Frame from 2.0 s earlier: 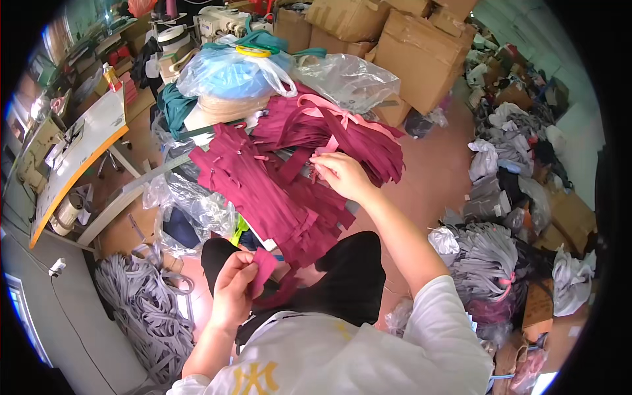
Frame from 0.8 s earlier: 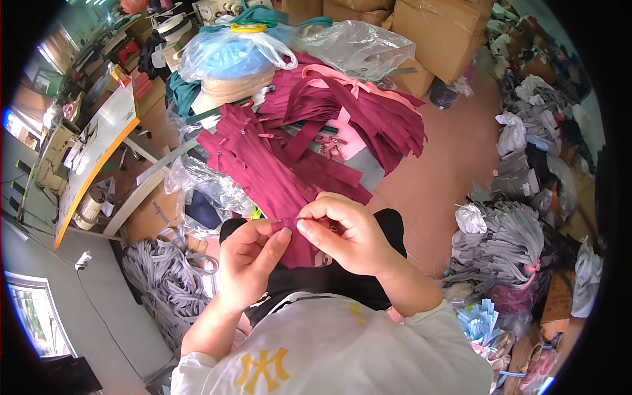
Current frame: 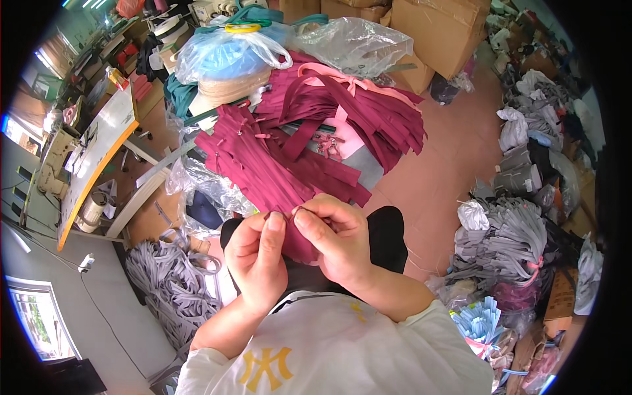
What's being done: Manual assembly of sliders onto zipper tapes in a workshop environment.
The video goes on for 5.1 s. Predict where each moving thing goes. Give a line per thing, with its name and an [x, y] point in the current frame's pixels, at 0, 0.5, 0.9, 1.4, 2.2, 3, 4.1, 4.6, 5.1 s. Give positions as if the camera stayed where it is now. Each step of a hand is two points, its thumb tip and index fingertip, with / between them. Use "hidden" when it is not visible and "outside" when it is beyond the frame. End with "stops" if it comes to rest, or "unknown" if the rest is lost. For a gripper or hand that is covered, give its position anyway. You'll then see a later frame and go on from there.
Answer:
maroon zipper tape: [290, 229] [276, 225] [289, 240] [293, 242] [296, 236] [294, 243] [298, 240] stops
metal zipper slider with pink pull: [295, 210] [355, 192] [359, 189] [340, 214] [304, 218] [300, 216] [295, 220] stops
left hand: [275, 224]/[279, 220] [263, 219]/[267, 218] [276, 232]/[279, 229] [277, 233]/[282, 227] [290, 240]/[287, 232] [282, 234]/[287, 227] [288, 235]/[287, 231] [283, 233]/[285, 227] [278, 231]/[282, 226]
right hand: [298, 220]/[295, 214] [347, 191]/[326, 164] [356, 192]/[336, 192] [350, 204]/[332, 203] [310, 219]/[306, 209] [301, 223]/[301, 208] [309, 218]/[294, 209] [310, 217]/[295, 211] [308, 213]/[293, 208]

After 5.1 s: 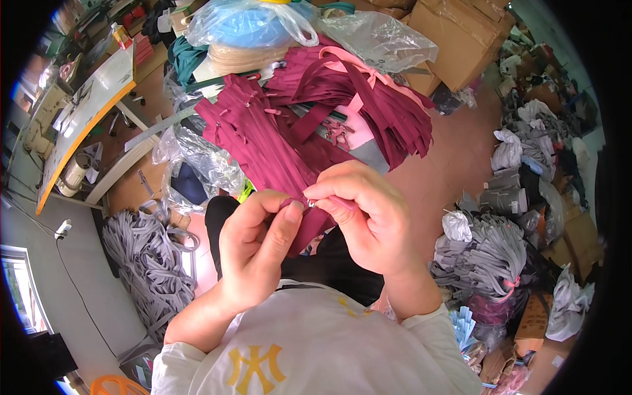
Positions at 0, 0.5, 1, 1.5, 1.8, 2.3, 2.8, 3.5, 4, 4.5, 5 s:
maroon zipper tape: [312, 223] [311, 224] [305, 224] [300, 221] [298, 228] [295, 233] [295, 232] [304, 233] [300, 248] stops
metal zipper slider with pink pull: [312, 202] [312, 205] [306, 198] [300, 197] [295, 207] [291, 212] [292, 210] [301, 219] [290, 242] [287, 235] [292, 241]
left hand: [293, 214]/[296, 209] [295, 213]/[297, 206] [287, 210]/[292, 207] [287, 213]/[288, 192] [288, 219]/[292, 198] [283, 222]/[286, 198] [281, 221]/[285, 197] [289, 224]/[299, 206] [281, 237]/[286, 224] [279, 236]/[282, 220] [281, 232]/[288, 221]
right hand: [327, 198]/[317, 190] [328, 202]/[316, 194] [317, 205]/[313, 178] [310, 213]/[314, 205] [307, 221]/[309, 208] [306, 224]/[311, 209] [308, 222]/[313, 206] [317, 226]/[315, 211] [304, 250]/[310, 230] [304, 244]/[309, 225] [307, 239]/[309, 223]

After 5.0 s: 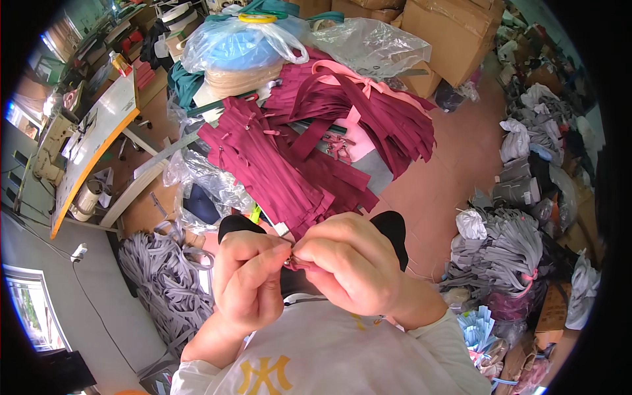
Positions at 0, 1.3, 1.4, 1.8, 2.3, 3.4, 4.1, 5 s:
metal zipper slider with pink pull: [291, 263] [310, 285] [311, 284] [304, 289] [295, 283] [290, 251] stops
left hand: [282, 254]/[284, 245] [303, 289]/[295, 282] [304, 290]/[295, 285] [300, 287]/[289, 291] [289, 277]/[283, 284] [280, 268]/[281, 247] [274, 264]/[262, 227] [274, 258]/[257, 221]
right hand: [307, 259]/[304, 247] [312, 269]/[309, 264] [312, 270]/[311, 264] [310, 270]/[306, 263] [304, 271]/[302, 262] [303, 256]/[295, 229] [301, 247]/[294, 235] [299, 243]/[289, 233]

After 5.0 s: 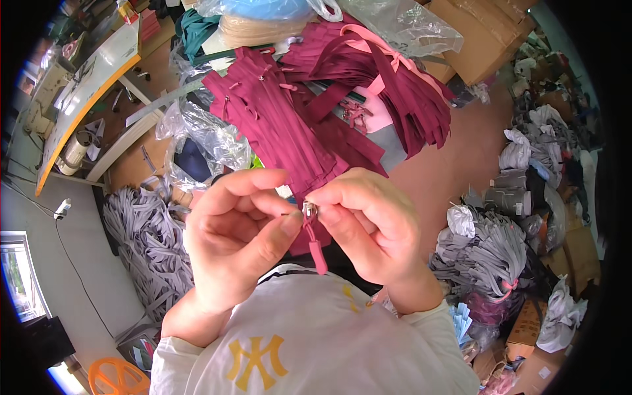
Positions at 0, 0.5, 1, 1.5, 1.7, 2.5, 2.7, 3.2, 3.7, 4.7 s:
maroon zipper tape: [302, 239] [307, 233] [314, 231] [311, 232] [308, 231] [308, 242] [308, 242] [309, 248] [308, 234] [311, 223]
metal zipper slider with pink pull: [309, 212] [303, 203] [303, 209] [305, 206] [301, 206] [302, 238] [302, 237] [300, 230] [300, 211] [309, 228]
left hand: [290, 224]/[275, 177] [291, 223]/[293, 188] [289, 222]/[295, 204] [288, 210]/[293, 198] [284, 206]/[291, 198] [292, 237]/[289, 233] [288, 238]/[292, 234] [291, 235]/[291, 221] [284, 227]/[278, 180] [291, 228]/[285, 205]
right hand: [321, 209]/[314, 195] [319, 219]/[310, 184] [318, 222]/[330, 154] [321, 224]/[315, 193] [318, 222]/[310, 182] [319, 241]/[334, 214] [322, 237]/[339, 217] [319, 238]/[309, 210] [320, 215]/[308, 196] [327, 226]/[314, 221]

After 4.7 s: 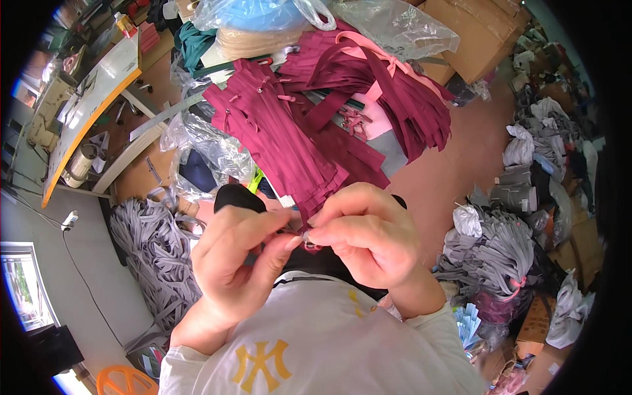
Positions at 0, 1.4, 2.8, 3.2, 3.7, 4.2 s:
maroon zipper tape: [309, 233] [302, 216] [308, 211] [309, 209] [310, 209] [313, 212]
metal zipper slider with pink pull: [307, 239] [315, 250] [313, 245] [311, 241] [315, 239] [317, 239]
left hand: [291, 239]/[283, 217] [294, 251]/[293, 241] [297, 249]/[292, 232] [293, 252]/[269, 204] [297, 253]/[278, 214] [293, 243]/[291, 211]
right hand: [325, 235]/[311, 232] [332, 249]/[331, 229] [321, 254]/[323, 238] [317, 250]/[320, 236] [313, 247]/[323, 234] [318, 247]/[326, 232]

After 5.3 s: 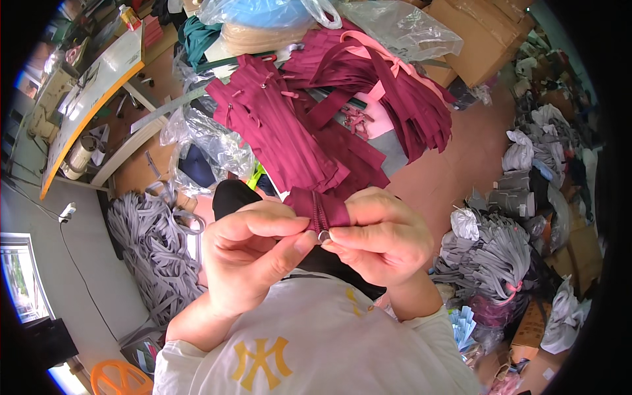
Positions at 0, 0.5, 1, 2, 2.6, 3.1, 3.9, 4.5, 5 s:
left hand: [307, 247]/[303, 223] [305, 247]/[299, 226] [302, 246]/[298, 222] [306, 249]/[295, 215] [296, 237]/[304, 224] [296, 232]/[291, 221] [300, 230]/[299, 224] [298, 227]/[302, 218] [299, 232]/[310, 221]
right hand: [323, 244]/[332, 229] [320, 235]/[330, 224] [321, 239]/[330, 222] [318, 242]/[331, 221] [320, 232]/[331, 215] [317, 236]/[327, 221] [319, 235]/[326, 219] [316, 237]/[326, 217] [322, 232]/[330, 214]

